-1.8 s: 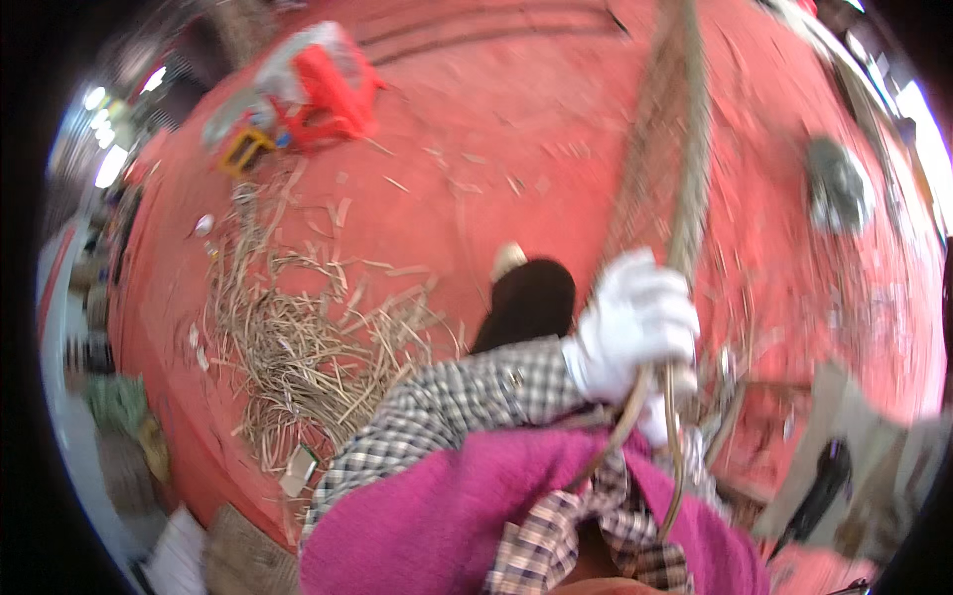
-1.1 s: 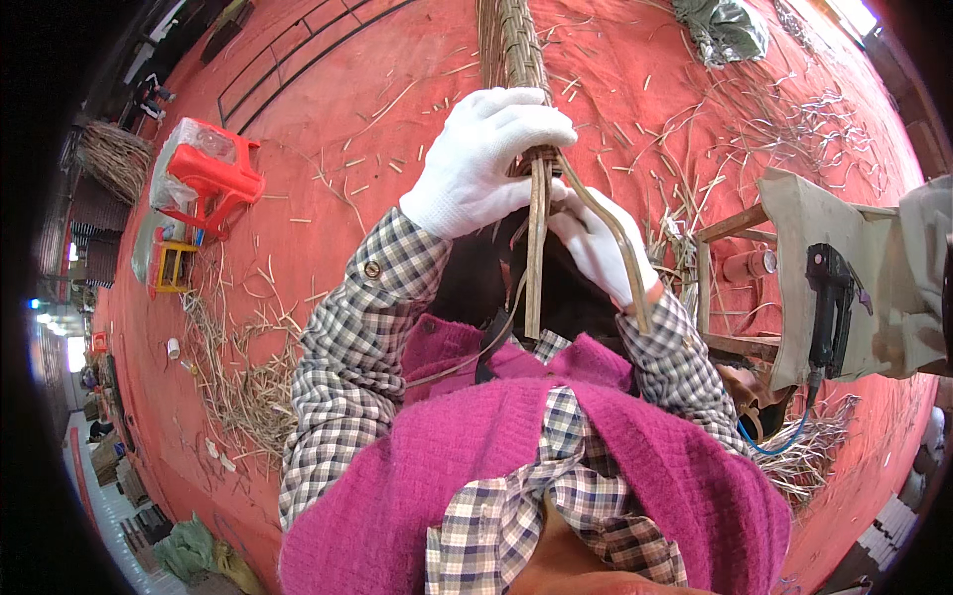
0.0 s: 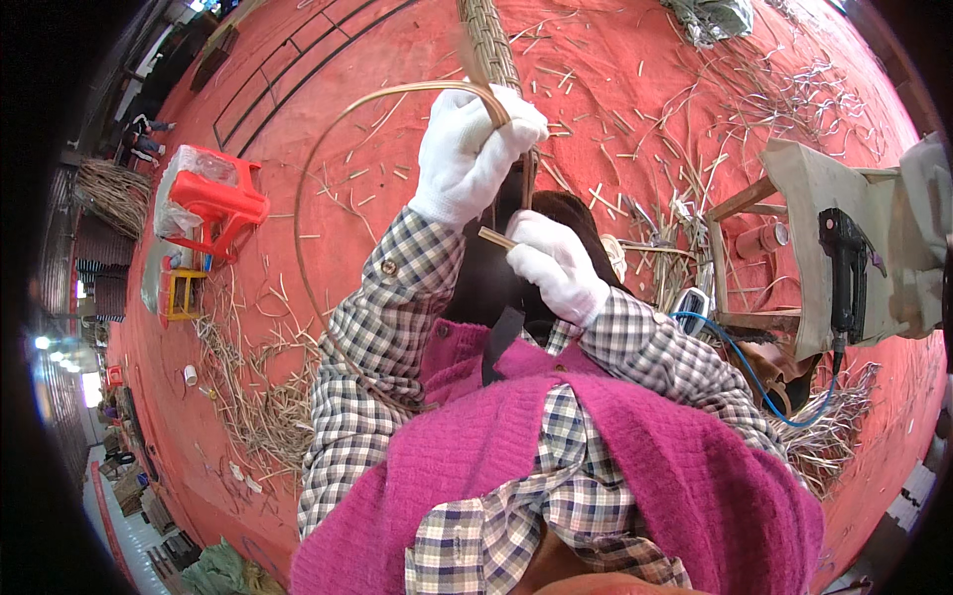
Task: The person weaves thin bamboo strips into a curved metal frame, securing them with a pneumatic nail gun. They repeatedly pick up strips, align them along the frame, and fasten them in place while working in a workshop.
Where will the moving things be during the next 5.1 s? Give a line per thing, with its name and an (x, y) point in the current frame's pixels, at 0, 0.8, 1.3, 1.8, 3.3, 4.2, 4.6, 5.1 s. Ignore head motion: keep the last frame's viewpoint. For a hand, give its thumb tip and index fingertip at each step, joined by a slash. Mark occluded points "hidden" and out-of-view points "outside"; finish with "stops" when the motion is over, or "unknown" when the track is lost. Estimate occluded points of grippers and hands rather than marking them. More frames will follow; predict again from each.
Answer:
woven bamboo panel on metal frame: (488, 45) (514, 75) (501, 84) (497, 90) (497, 89) (506, 65) (488, 44) (478, 43)
black pneumatic nail gun: (846, 272) (846, 272) (846, 272) (846, 246) (577, 292) (589, 260) (797, 194) (861, 248)
long thin bamboo strip: (320, 141) (367, 278) (329, 260) (327, 256) (355, 228) (389, 218) (386, 239) (369, 242)
left hand: (537, 138)/(534, 136) (526, 260)/(532, 238) (541, 232)/(522, 245) (542, 228)/(513, 244) (530, 226)/(541, 217) (538, 208)/(546, 199) (493, 156)/(485, 153) (516, 151)/(514, 129)
right hand: (509, 260)/(518, 266) (547, 301)/(541, 296) (782, 222)/(785, 214) (831, 247)/(858, 244) (577, 291)/(570, 233) (592, 266)/(593, 223) (788, 231)/(810, 186) (814, 181)/(827, 166)

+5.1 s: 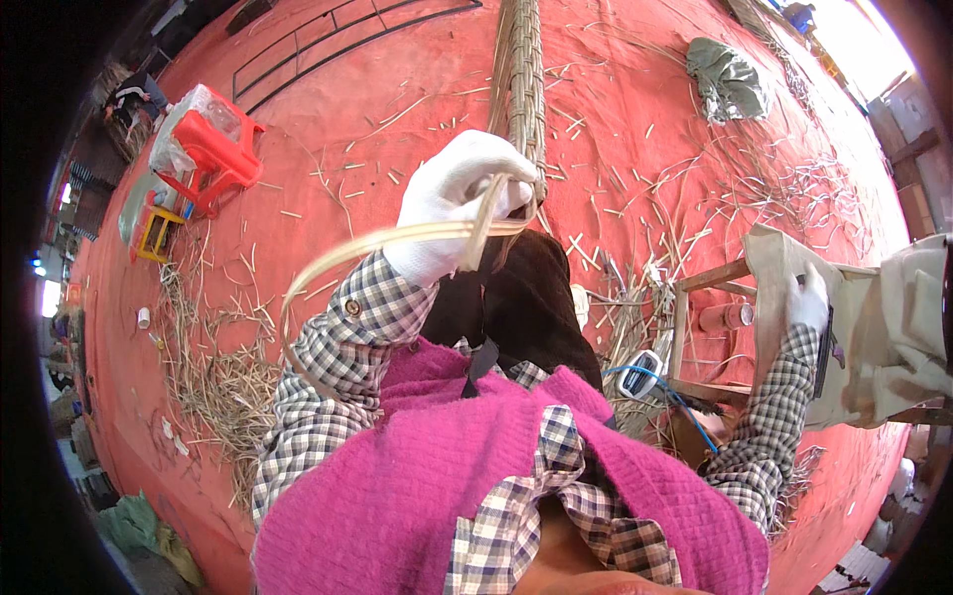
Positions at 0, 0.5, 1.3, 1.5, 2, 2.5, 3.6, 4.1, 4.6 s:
woven bamboo panel on metal frame: (520, 82) (534, 82) (531, 97) (533, 100) (536, 103) (544, 104) (539, 101) (539, 100) (532, 96)
long thin bamboo strip: (365, 242) (457, 248) (612, 93) (480, 53) (444, 279) (471, 314) (468, 344) (476, 354) (448, 328)
left hand: (524, 193)/(528, 172) (518, 163)/(519, 231) (507, 197)/(497, 177) (517, 192)/(502, 176) (519, 197)/(505, 182) (516, 202)/(505, 185) (510, 203)/(528, 184) (519, 202)/(528, 186) (496, 167)/(501, 229)
right hand: (789, 272)/(806, 260) (564, 168)/(560, 161) (528, 208)/(543, 188) (530, 207)/(544, 185) (530, 213)/(549, 187) (525, 213)/(544, 192) (542, 212)/(547, 189) (536, 223)/(549, 201) (539, 227)/(539, 211)

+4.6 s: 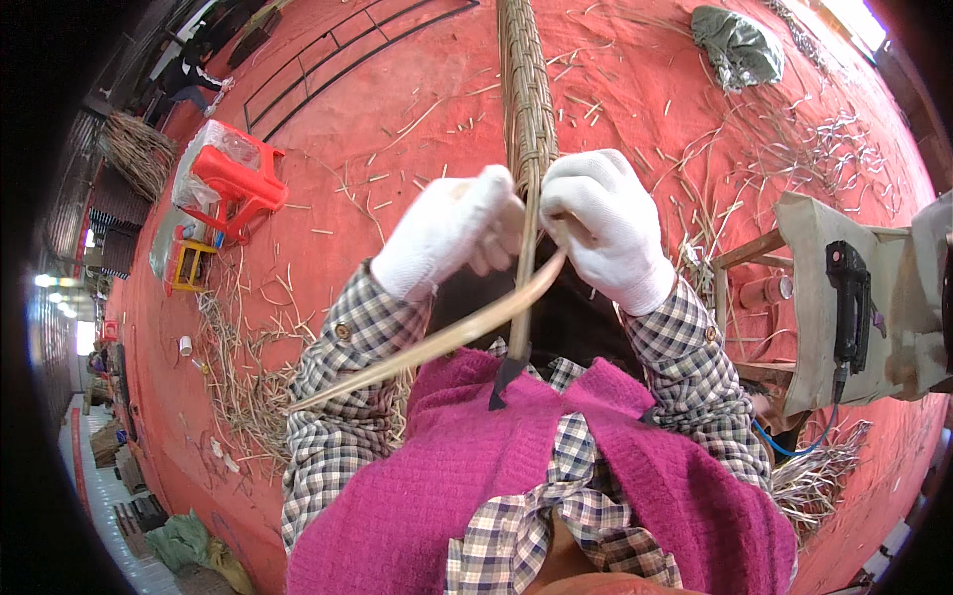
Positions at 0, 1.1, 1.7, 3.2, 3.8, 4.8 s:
woven bamboo panel on metal frame: (526, 89) (511, 114) (519, 116) (544, 118) (548, 128) (563, 128)
black pneumatic nail gun: (849, 302) (849, 302) (849, 302) (622, 318) (618, 318) (808, 306)
long thin bamboo strip: (454, 336) (518, 63) (603, 119) stops
left hand: (501, 166)/(517, 227) (593, 291)/(572, 299) (592, 288)/(554, 278) (578, 270)/(588, 258) (577, 270)/(586, 263) (525, 266)/(529, 258)
right hand: (554, 221)/(550, 205) (520, 86)/(532, 90) (728, 147)/(712, 137) (621, 333)/(624, 290) (617, 328)/(616, 285) (789, 299)/(811, 299)

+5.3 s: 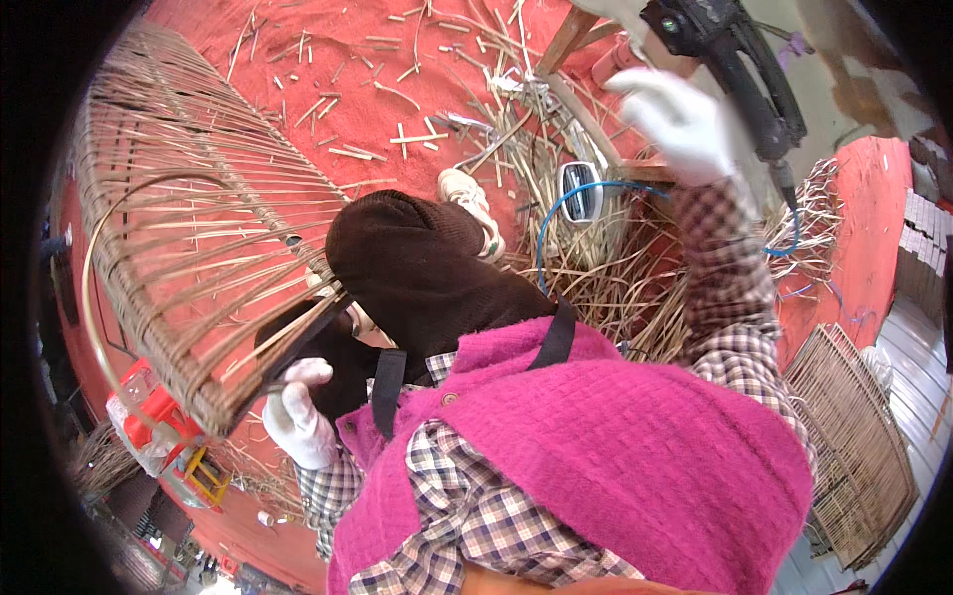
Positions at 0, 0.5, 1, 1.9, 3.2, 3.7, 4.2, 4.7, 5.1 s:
woven bamboo panel on metal frame: (201, 201) (215, 190) (184, 228) (91, 361) (127, 371) (83, 407) hidden hidden hidden
metal snips: (465, 122) (465, 122) (506, 132) (484, 243) (265, 385) outside (837, 21) stops
long thin bamboo strip: (92, 245) (92, 245) (92, 245) (92, 245) (92, 245) (92, 245) (110, 222) hidden (185, 500)
left hand: (284, 388)/(315, 375) (301, 443)/(319, 434) (303, 412)/(318, 400) (282, 437)/(304, 413) (286, 437)/(311, 433) (211, 488)/(171, 466) (186, 414)/(122, 425) (151, 402)/(110, 410) (168, 419)/(145, 440)
right hand: (633, 110)/(623, 92) (469, 164)/(469, 159) (515, 161)/(521, 163) (516, 282)/(502, 268) (334, 373)/(281, 327) outside (161, 366)/(133, 326) (122, 532)/(123, 531) (239, 561)/(232, 554)

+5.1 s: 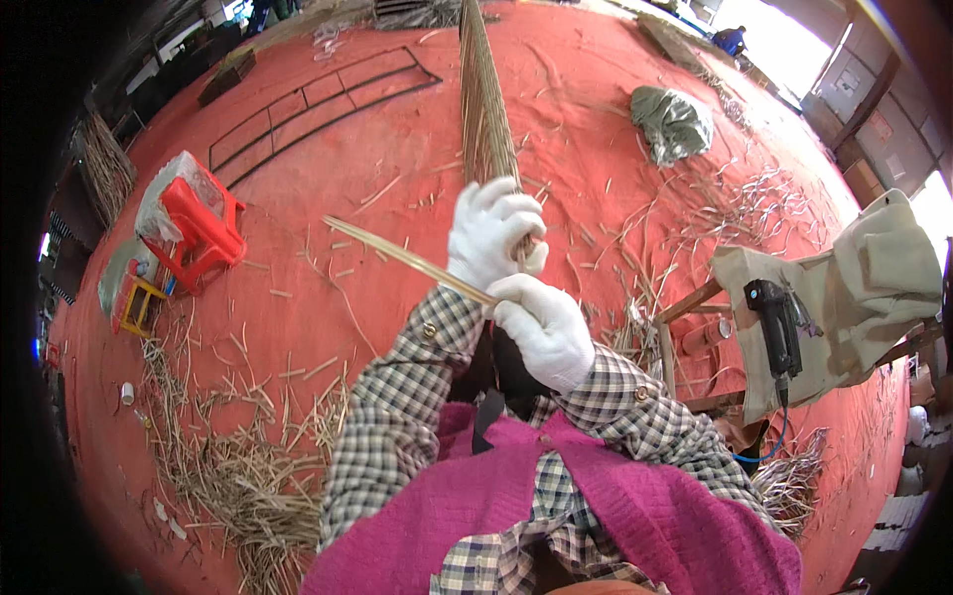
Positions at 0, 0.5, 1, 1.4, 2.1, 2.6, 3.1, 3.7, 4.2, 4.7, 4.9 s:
woven bamboo panel on metal frame: (487, 119) (486, 224) (498, 240) (499, 244) (476, 237) (485, 260) (485, 260) (485, 260) (485, 260) (485, 260) (497, 267)
long thin bamboo strip: (417, 262) (336, 408) (440, 417) (485, 359) (473, 420) (485, 345) (514, 334) (440, 362) (423, 357) (495, 357) (513, 338)
left hand: (539, 247)/(535, 231) (421, 299)/(383, 276) (382, 303)/(363, 290) (372, 313)/(357, 290) (406, 351)/(399, 360) (446, 345)/(425, 351) (501, 341)/(498, 335) (515, 359)/(517, 358) (512, 363)/(506, 352) (476, 354)/(473, 348) (493, 340)/(482, 338)
right hand: (497, 307)/(483, 302) (399, 395)/(395, 390) (471, 384)/(471, 373) (586, 314)/(594, 290) (538, 320)/(530, 309) (545, 350)/(545, 363) (571, 338)/(566, 341) (574, 348)/(572, 342) (549, 353)/(547, 348) (551, 355)/(548, 353) (561, 334)/(566, 339)

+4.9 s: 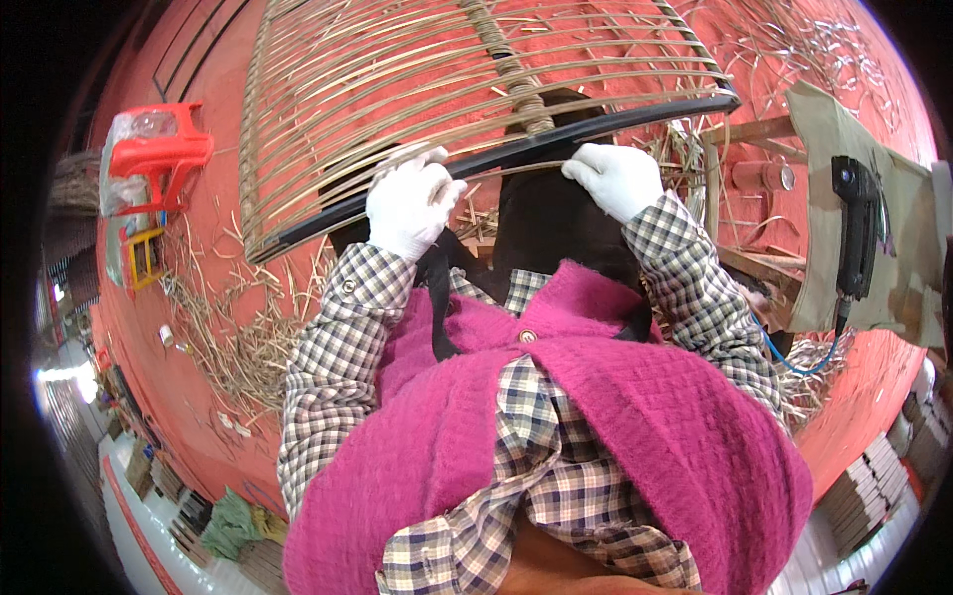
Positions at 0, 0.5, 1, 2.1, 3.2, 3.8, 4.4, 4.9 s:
woven bamboo panel on metal frame: (462, 82) (467, 74) (464, 67) (436, 24) outside (467, 2) (450, 45) (454, 37)
black pneumatic nail gun: (856, 223) (856, 223) (856, 223) (830, 262) (632, 192) (832, 198) (856, 205) (856, 205)
long thin bamboo strip: (499, 173) (429, 174) (427, 167) hidden hidden hidden hidden hidden
left hand: (462, 188)/(447, 187) (539, 160)/(513, 145) (543, 157)/(498, 156) (535, 114)/(471, 110) (563, 69)/(484, 66) (505, 141)/(460, 123) (518, 167)/(469, 161) (525, 127)/(470, 118)
right hand: (564, 170)/(574, 173) (560, 155)/(573, 155) (643, 139)/(644, 139) (795, 276)/(808, 258) (647, 207)/(646, 145) (824, 210)/(841, 199) (880, 200)/(879, 202) (933, 270)/(919, 276)

